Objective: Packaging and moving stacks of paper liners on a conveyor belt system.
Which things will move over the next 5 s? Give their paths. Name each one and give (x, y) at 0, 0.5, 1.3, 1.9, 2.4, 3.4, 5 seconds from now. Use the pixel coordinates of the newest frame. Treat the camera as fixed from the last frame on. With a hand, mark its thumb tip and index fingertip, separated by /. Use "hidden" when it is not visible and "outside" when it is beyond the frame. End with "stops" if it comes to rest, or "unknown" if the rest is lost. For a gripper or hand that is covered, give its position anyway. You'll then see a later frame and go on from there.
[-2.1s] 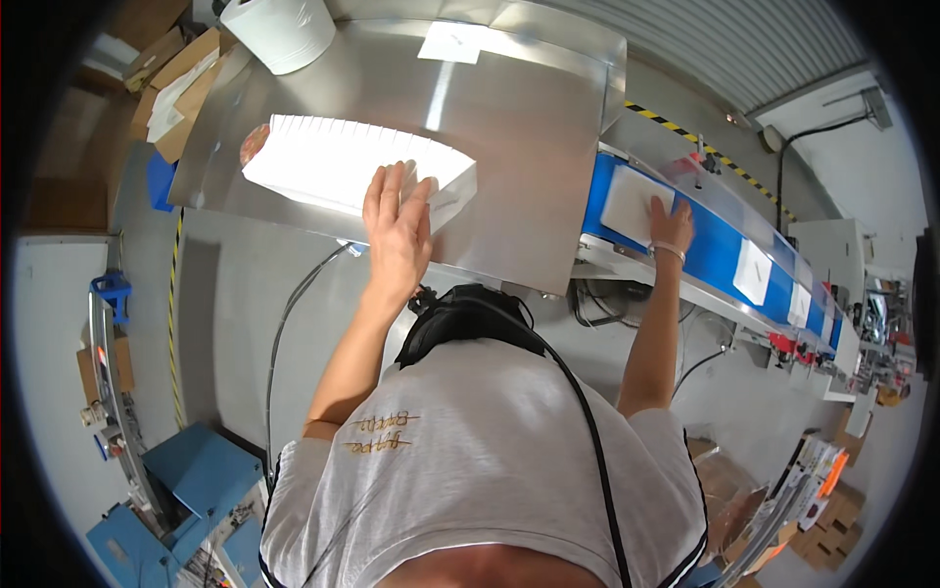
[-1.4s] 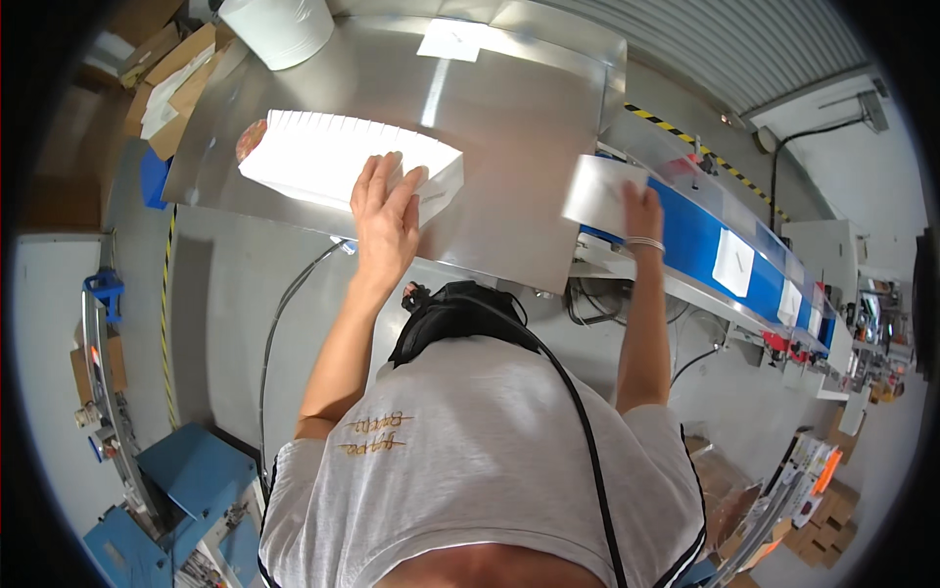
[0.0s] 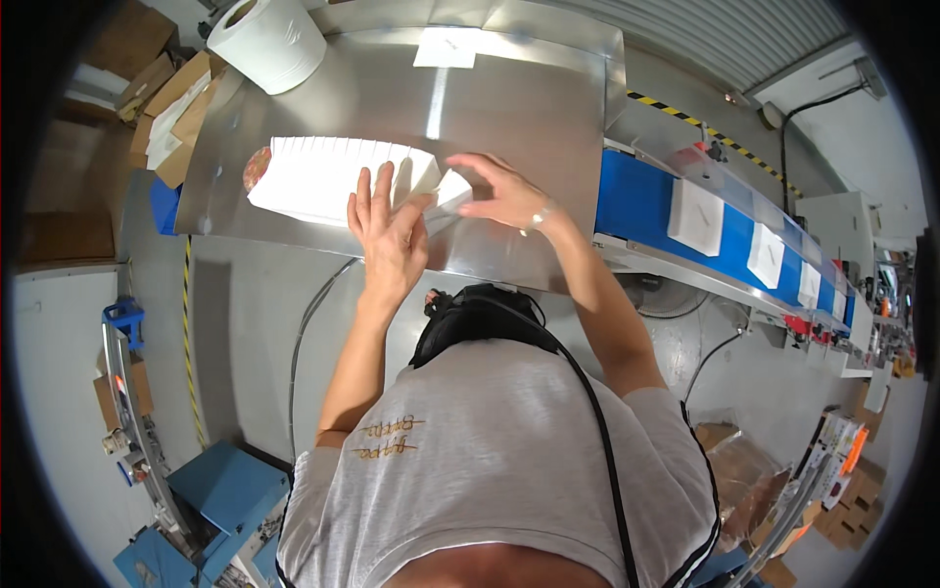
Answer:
white paper liner pack: (452, 193) (624, 191) (783, 270) (783, 270) (783, 270) (783, 270) hidden
white paper liner pack: hidden (339, 189) (602, 187) (691, 220) (691, 220) (691, 220) hidden
white paper liner pack: hidden hidden (314, 167) (405, 184) (642, 196) (713, 231) (713, 231)
white paper liner pack: hidden hidden hidden hidden (396, 187) (758, 243) (758, 243)
stack of white paper liners: (338, 179) (335, 182) (331, 179) (321, 177) (326, 181) (322, 178) (308, 175)
left hand: (415, 220)/(427, 197) (391, 207)/(396, 180) (377, 205)/(382, 177) (384, 207)/(382, 173) (376, 210)/(386, 185) (373, 209)/(383, 185) (335, 196)/(341, 171)
right hand: (464, 209)/(455, 170) (651, 185)/(660, 189) (622, 189)/(635, 192) (464, 190)/(463, 172) (606, 182)/(628, 159) (495, 183)/(496, 145) (645, 175)/(669, 172)

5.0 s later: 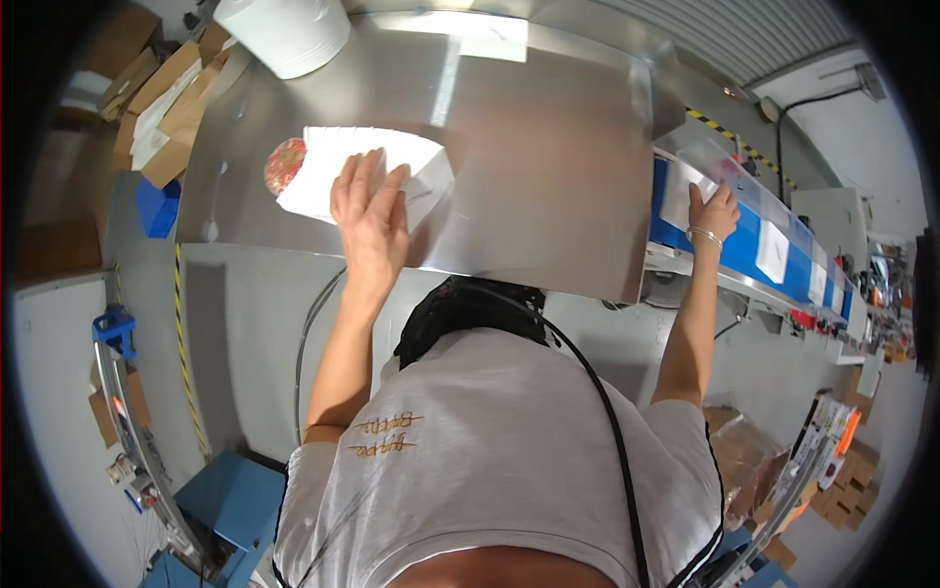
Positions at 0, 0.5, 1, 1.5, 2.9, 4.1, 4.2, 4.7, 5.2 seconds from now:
white paper liner pack: (686, 198) (754, 234) (754, 234) (754, 234) hidden hidden hidden hidden hidden
white paper liner pack: (429, 188) (459, 179) (688, 197) (761, 242) (761, 242) hidden hidden hidden hidden
white paper liner pack: hidden hidden (406, 183) (446, 183) (831, 291) (831, 291) (831, 291) hidden hidden
white paper liner pack: hidden hidden hidden hidden (649, 187) (794, 263) stops
white paper liner pack: hidden hidden hidden hidden (386, 190) (669, 191) (684, 200) (754, 245) (754, 245)
white paper liner pack: hidden hidden hidden hidden hidden (357, 213) (315, 216) (250, 245) (643, 201)
stack of white paper liners: (360, 173) (355, 168) (350, 170) (348, 168) (342, 168) (338, 167) (342, 164) (327, 168) (373, 169)
left hand: (393, 199)/(403, 171) (391, 196)/(384, 160) (380, 198)/(390, 172) (380, 199)/(368, 160) (345, 192)/(348, 161) (334, 195)/(334, 165) (339, 195)/(342, 168) (353, 199)/(351, 173) (348, 178)/(337, 158)
right hand: (688, 184)/(709, 182) (483, 175)/(479, 155) (673, 177)/(701, 168) (470, 177)/(466, 154) (668, 175)/(671, 179) (688, 181)/(694, 186) (701, 186)/(730, 191) (399, 174)/(384, 143) (613, 166)/(614, 168)

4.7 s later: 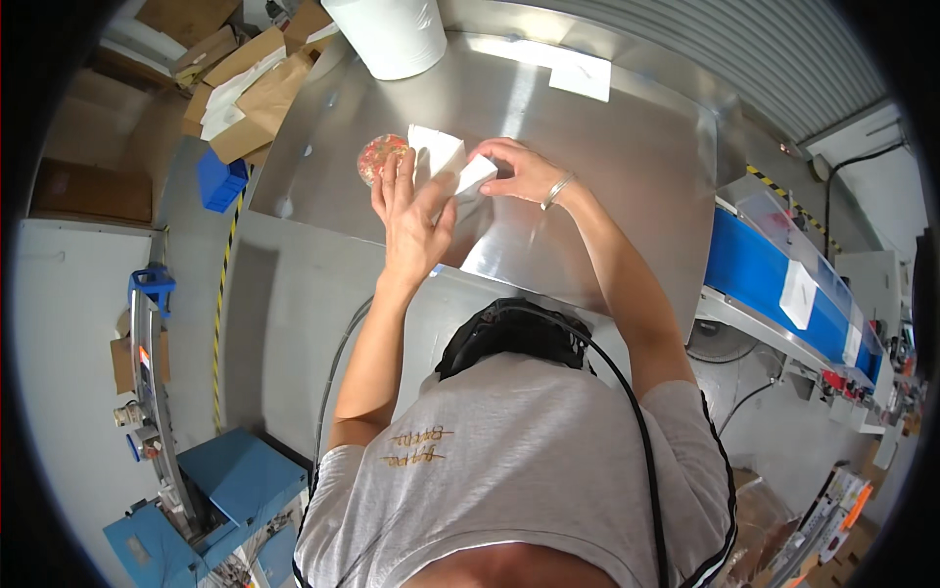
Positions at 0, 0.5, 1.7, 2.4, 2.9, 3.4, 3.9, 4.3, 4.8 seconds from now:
white paper liner pack: (473, 178) (708, 242) (889, 382) (889, 382) (889, 382) (889, 382) hidden hidden hidden
white paper liner pack: hidden hidden (691, 264) (782, 289) (827, 327) stops
stack of white paper liners: (435, 165) (536, 184) (798, 308) (788, 310) (809, 333) (804, 297) (854, 401) stops
left hand: (442, 202)/(446, 177) (440, 182)/(432, 161) (648, 274)/(665, 252) (635, 256)/(642, 231) (681, 274)/(684, 247) (667, 281)/(666, 261) (673, 289)/(679, 282) (679, 293)/(688, 288) (660, 357)/(675, 343)
right hand: (486, 188)/(475, 157) (678, 213)/(678, 215) (666, 271)/(664, 239) (791, 290)/(811, 289) (705, 271)/(701, 257) (797, 289)/(811, 292) (597, 400)/(593, 405) (533, 424)/(529, 425) (496, 451)/(493, 448)

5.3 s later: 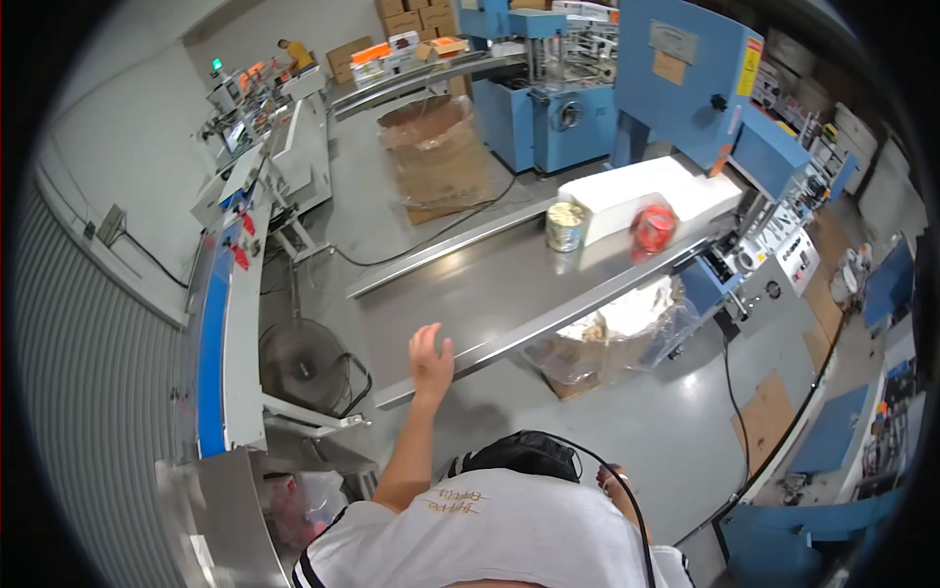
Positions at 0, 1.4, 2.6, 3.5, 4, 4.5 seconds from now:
gold-topped can: (566, 226) (566, 226) (566, 226) (566, 226) (565, 233) (554, 244)
left hand: (443, 340)/(432, 323) (560, 320)/(543, 333) (565, 255)/(562, 261) (528, 248)/(510, 242) (532, 232)/(515, 216) (541, 231)/(530, 221)
right hand: (599, 467)/(595, 469) (613, 390)/(612, 392) (656, 337)/(651, 338) (621, 280)/(620, 279) (614, 276)/(614, 276) (617, 273)/(617, 273)

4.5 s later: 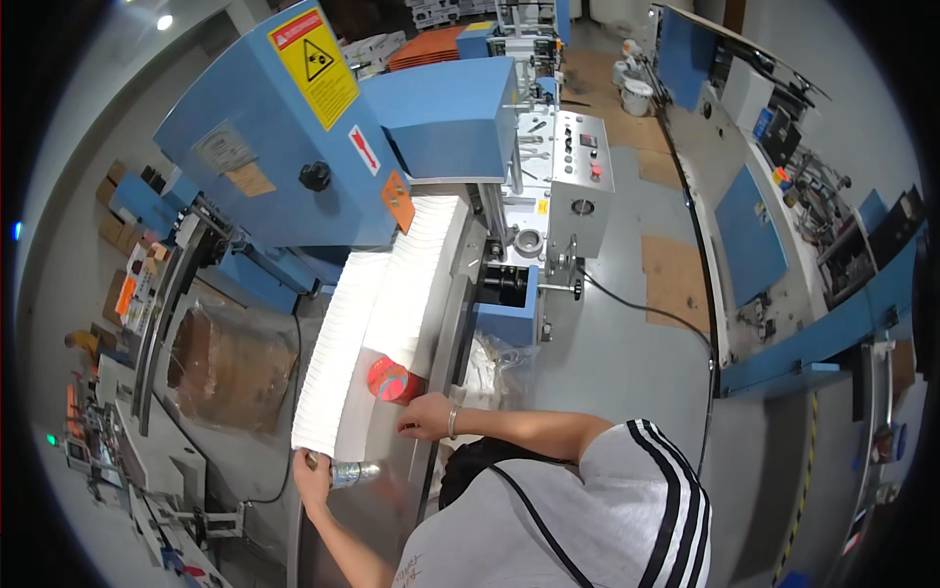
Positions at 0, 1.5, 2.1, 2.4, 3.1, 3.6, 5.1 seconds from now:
long stack of white paper liners: (341, 353) (343, 365) (351, 365) (355, 364) (359, 364) (357, 366) (327, 496)
gold-topped can: (338, 472) (361, 502) stops
left hand: (322, 457)/(309, 450) (352, 459)/(341, 443) (310, 437)/(316, 442) (305, 442)/(312, 444) (313, 441)/(314, 440) (314, 444)/(314, 445) (294, 549)/(303, 541)
right hand: (406, 435)/(407, 432) (414, 424)/(412, 420) (376, 294)/(374, 293) (356, 256)/(360, 251) (357, 257)/(361, 251) (360, 262)/(364, 259) (321, 432)/(331, 419)

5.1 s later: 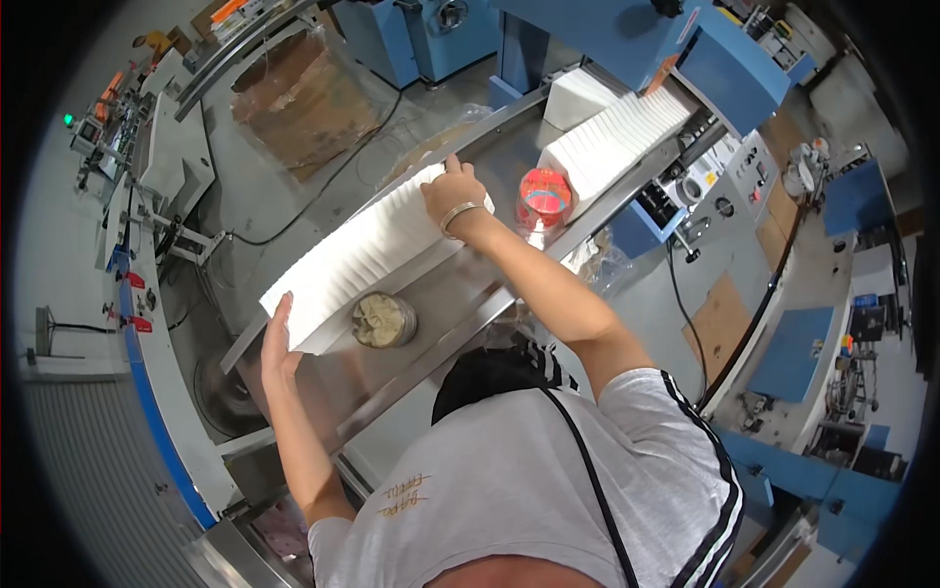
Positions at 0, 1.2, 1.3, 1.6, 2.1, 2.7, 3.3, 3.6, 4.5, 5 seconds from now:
long stack of white paper liners: (370, 257) (394, 237) (390, 236) (387, 245) (385, 247) (374, 253) (344, 336) (344, 341) (249, 432) (268, 581)
gold-topped can: (383, 320) (358, 334) (361, 311) (515, 105) (547, 117) (552, 121) (552, 121) (552, 121) hidden hidden
left hand: (288, 294)/(297, 291) (301, 297)/(303, 285) (301, 296)/(304, 284) (298, 301)/(297, 291) (294, 304)/(295, 294) (304, 300)/(299, 286) (277, 388)/(272, 371) (265, 393)/(273, 382) (247, 493)/(236, 476) outside
right hand: (426, 187)/(442, 184) (374, 366)/(343, 303) (379, 338)/(357, 268) (499, 127)/(522, 85) (505, 134)/(517, 131) (415, 203)/(450, 203) (410, 259)/(435, 250) (423, 257)/(442, 255) (287, 372)/(275, 330) (242, 544)/(237, 536)

